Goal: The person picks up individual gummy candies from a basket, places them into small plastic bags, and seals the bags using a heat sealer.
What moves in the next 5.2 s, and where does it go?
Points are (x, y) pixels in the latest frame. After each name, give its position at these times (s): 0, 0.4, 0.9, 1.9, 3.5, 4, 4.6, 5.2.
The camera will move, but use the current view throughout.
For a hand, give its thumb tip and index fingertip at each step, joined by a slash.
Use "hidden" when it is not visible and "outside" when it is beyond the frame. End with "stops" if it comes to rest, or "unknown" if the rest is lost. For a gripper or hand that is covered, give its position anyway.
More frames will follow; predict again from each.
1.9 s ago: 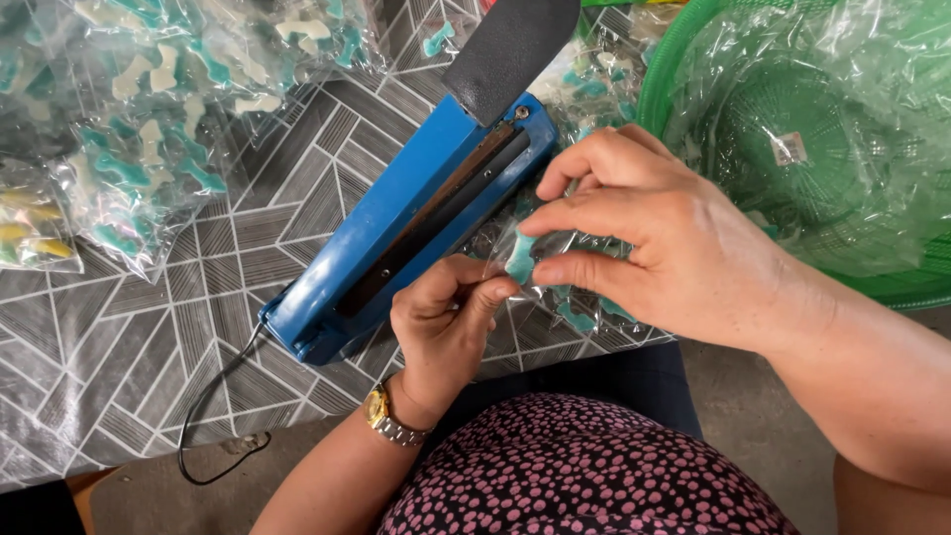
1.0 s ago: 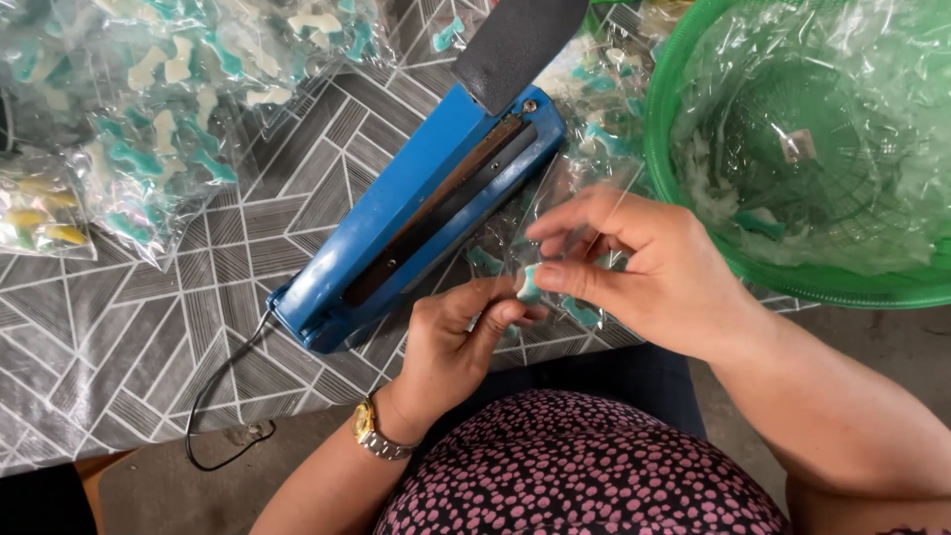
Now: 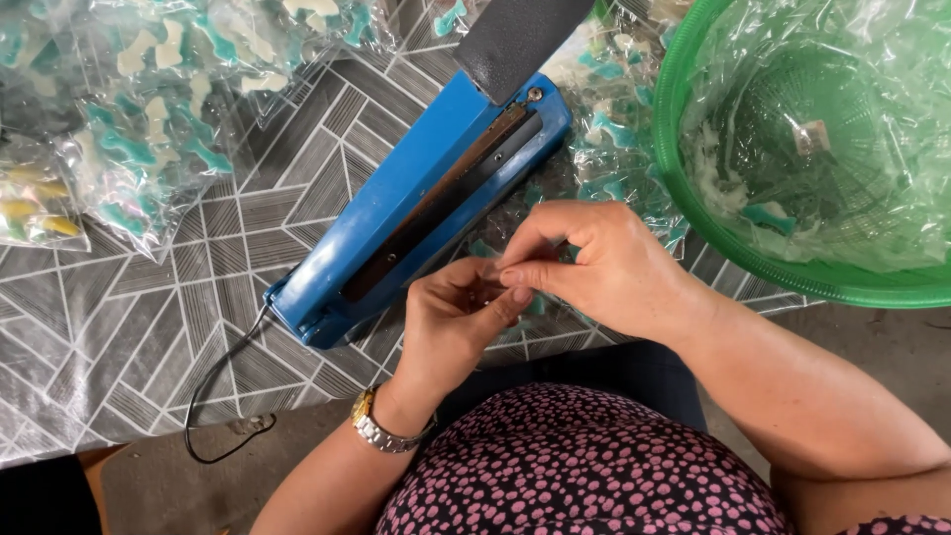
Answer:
blue heat sealer with black-handled lever: (416, 181) (416, 181) (416, 181) (416, 181) (416, 181) (424, 193) (431, 203) (431, 203)
narrow clear plastic bag: (502, 275) (496, 271) (460, 250) (501, 282) (382, 268) (411, 267) stops
teal and white gummy candy: hidden hidden hidden (512, 309) (383, 266) (407, 261) stops
left hand: (528, 296)/(526, 279) (525, 288)/(516, 282) (504, 277)/(480, 231) (508, 304)/(444, 238) (416, 282)/(444, 257) (415, 280)/(462, 257) (419, 281)/(464, 259) (442, 295)/(456, 259)
right hand: (502, 277)/(506, 274) (491, 271)/(500, 263) (502, 289)/(508, 289) (527, 294)/(532, 284) (384, 352)/(391, 263) unknown

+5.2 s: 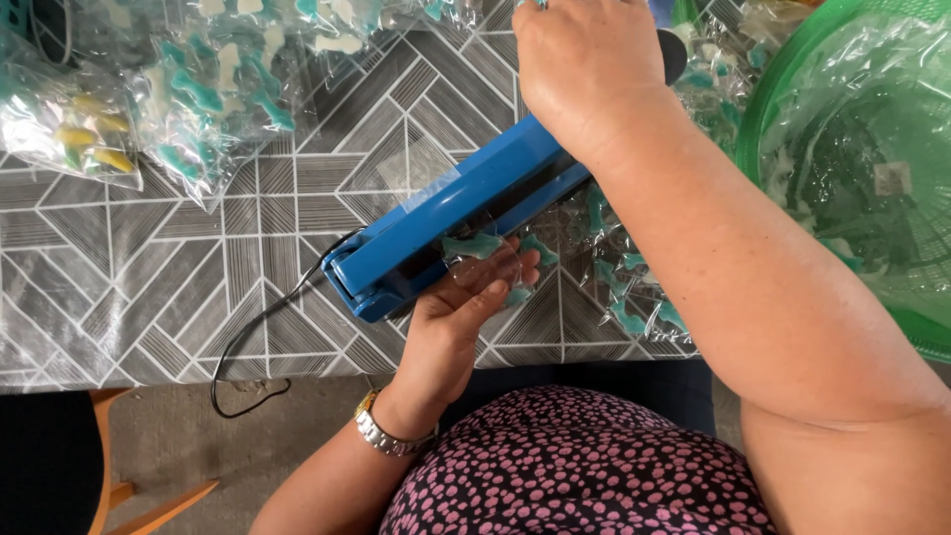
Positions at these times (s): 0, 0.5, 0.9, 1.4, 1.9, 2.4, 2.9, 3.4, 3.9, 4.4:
blue heat sealer with black-handled lever: (483, 189) (480, 191) (481, 191) (485, 188) (482, 191) (481, 190) (486, 180) (497, 171) stops
left hand: (503, 284)/(518, 249) (514, 327)/(526, 254) (511, 308)/(515, 251) (510, 317)/(514, 250) (510, 302)/(523, 250) (511, 297)/(524, 248) (512, 299)/(515, 246) (507, 303)/(512, 250) (509, 306)/(513, 257) (502, 316)/(504, 283)
right hand: (551, 44)/(538, 48) (563, 38)/(543, 58) (543, 50)/(534, 35) (527, 52)/(544, 54) (526, 54)/(546, 61) (519, 57)/(530, 66) (520, 44)/(539, 66) outside (537, 260)/(488, 199) (479, 276)/(439, 235)

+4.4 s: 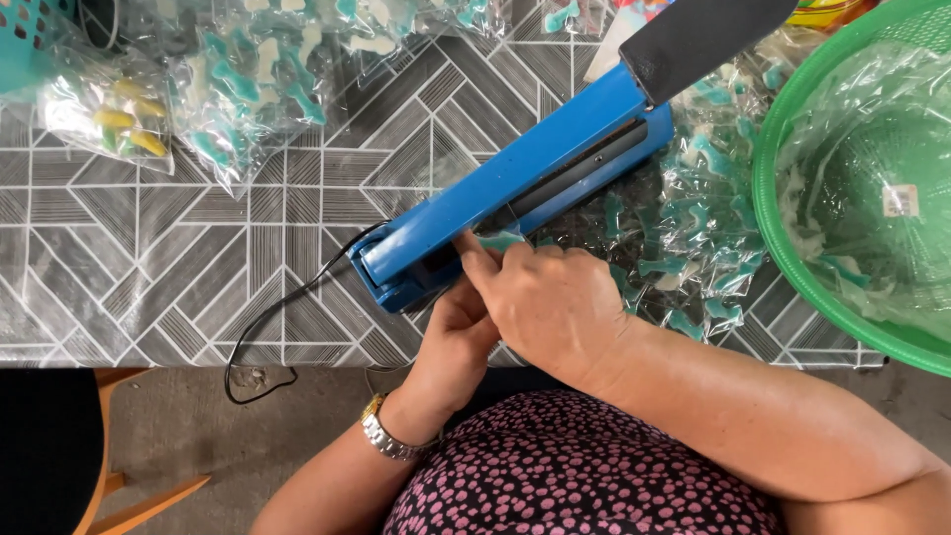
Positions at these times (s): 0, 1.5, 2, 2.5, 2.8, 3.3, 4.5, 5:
blue heat sealer with black-handled lever: (520, 163) (520, 163) (511, 174) (504, 183) (501, 187) (500, 188) stops
narrow clear plastic bag: (490, 239) (503, 249) (512, 261) stops
teal and white gummy candy: (498, 241) (497, 240) (508, 255) stops
left hand: (519, 311)/(522, 280) (517, 298)/(511, 253) (529, 310)/(520, 254) (529, 310)/(516, 294) (530, 309)/(521, 273) (530, 311)/(520, 266) (533, 307)/(523, 284) (535, 300)/(539, 269)
right hand: (497, 273)/(461, 230) (565, 219)/(562, 219) unknown

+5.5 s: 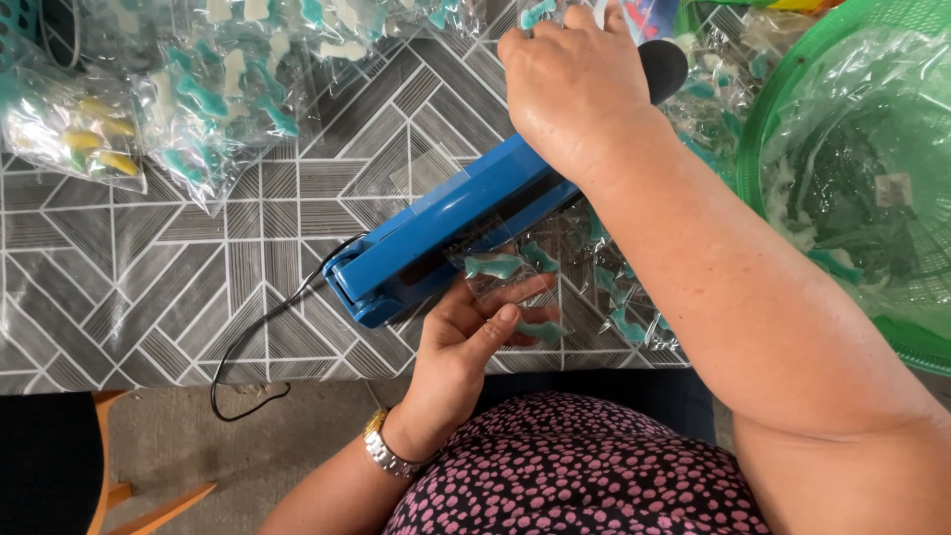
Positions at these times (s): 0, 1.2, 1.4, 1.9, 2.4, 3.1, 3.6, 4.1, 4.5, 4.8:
blue heat sealer with black-handled lever: (481, 199) (481, 199) (481, 201) (485, 191) (489, 166) stops
narrow clear plastic bag: (498, 272) (498, 270) (496, 271) (495, 269) (496, 269) (476, 234) (494, 272) stops
teal and white gummy candy: (493, 267) (493, 265) (492, 266) (490, 263) (491, 262) (489, 265) (488, 267) (482, 261) (479, 254) (481, 261)
left hand: (512, 308)/(512, 263) (514, 306)/(514, 257) (512, 306)/(510, 268) (510, 308)/(510, 264) (515, 324)/(510, 292) (514, 330)/(509, 267) (504, 319)/(492, 249) (493, 295)/(478, 229) (493, 290)/(472, 221) (492, 295)/(481, 232)
right hand: (523, 68)/(510, 33) (533, 67)/(515, 38) (533, 72)/(515, 33) (515, 49)/(537, 40) (612, 192)/(597, 166) (479, 280)/(444, 239) (557, 243)/(509, 193) (543, 234)/(532, 199) stops

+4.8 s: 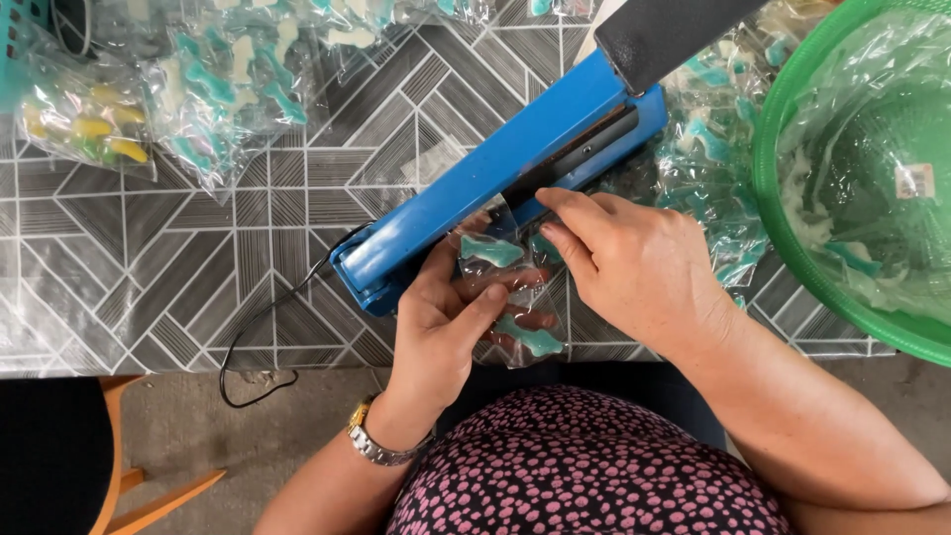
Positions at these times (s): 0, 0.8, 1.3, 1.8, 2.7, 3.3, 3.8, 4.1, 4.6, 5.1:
narrow clear plastic bag: (498, 267) (529, 246) (597, 251) (583, 260) (639, 257) (618, 271) (617, 264) (611, 259) (614, 258) (617, 255)
teal and white gummy candy: (490, 251) (534, 288) (591, 271) (579, 274) (579, 292) (579, 304) (578, 298) (578, 294) (589, 291) (595, 286)
teal and white gummy candy: (853, 259) (853, 259) (853, 259) (856, 253) (829, 183) (710, 223) (698, 215) (705, 203) (687, 219) (658, 224)
left hand: (500, 285)/(490, 222) (544, 312)/(524, 235) (567, 234)/(574, 226) (571, 240)/(575, 233) (619, 238)/(617, 253) (616, 251)/(617, 251) (610, 244)/(612, 250) (604, 238)/(607, 249) (611, 248)/(625, 236) (615, 254)/(623, 230)
right hand: (552, 227)/(543, 194) (552, 279)/(552, 285) (655, 268)/(655, 248) (898, 275)/(854, 257) (846, 212)/(842, 189) (736, 223)/(734, 205) (731, 210)/(722, 196) (734, 202)/(729, 188) (711, 221)/(704, 204) (676, 236)/(684, 210)

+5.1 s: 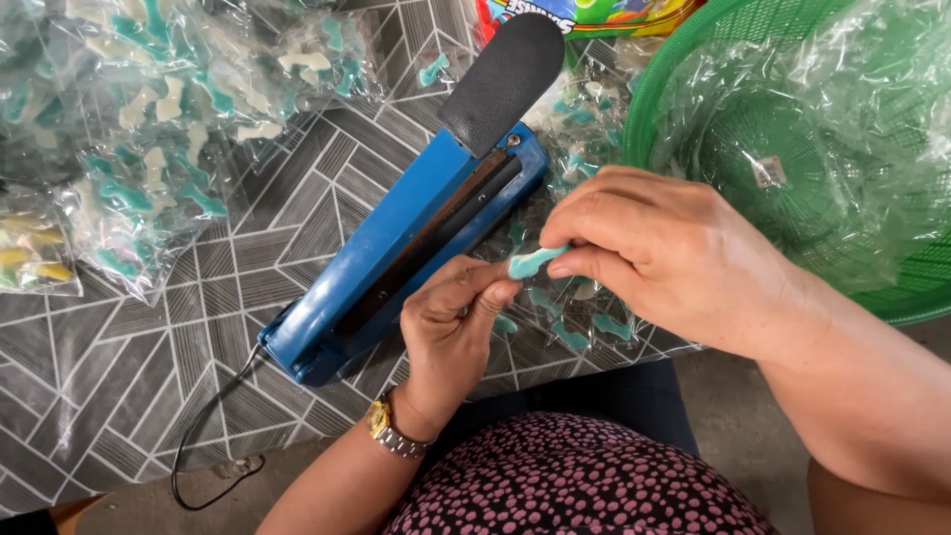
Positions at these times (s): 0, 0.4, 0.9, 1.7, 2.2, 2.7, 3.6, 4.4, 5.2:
narrow clear plastic bag: (517, 291) (499, 287) (493, 299) (487, 293) (487, 302) (453, 309) (408, 295) (399, 304) (424, 309)
teal and white gummy candy: (504, 322) (489, 319) (491, 323) hidden hidden hidden hidden hidden (450, 336)
teal and white gummy candy: (533, 262) (497, 264) (504, 284) (488, 300) (481, 307) (444, 311) (399, 296) (393, 310) (396, 290)
left hand: (514, 291)/(518, 268) (490, 286)/(493, 255) (501, 286)/(474, 244) (481, 283)/(471, 267) (474, 290)/(474, 289) (433, 332)/(428, 296) (418, 316)/(438, 347) (411, 319)/(441, 347) (408, 316)/(440, 288)
right hand: (552, 268)/(550, 247) (526, 267)/(516, 249) (519, 278)/(530, 213) (502, 270)/(507, 271) (493, 272)/(489, 275) (452, 270)/(466, 248) (424, 344)/(391, 262) (406, 360)/(361, 283) unknown

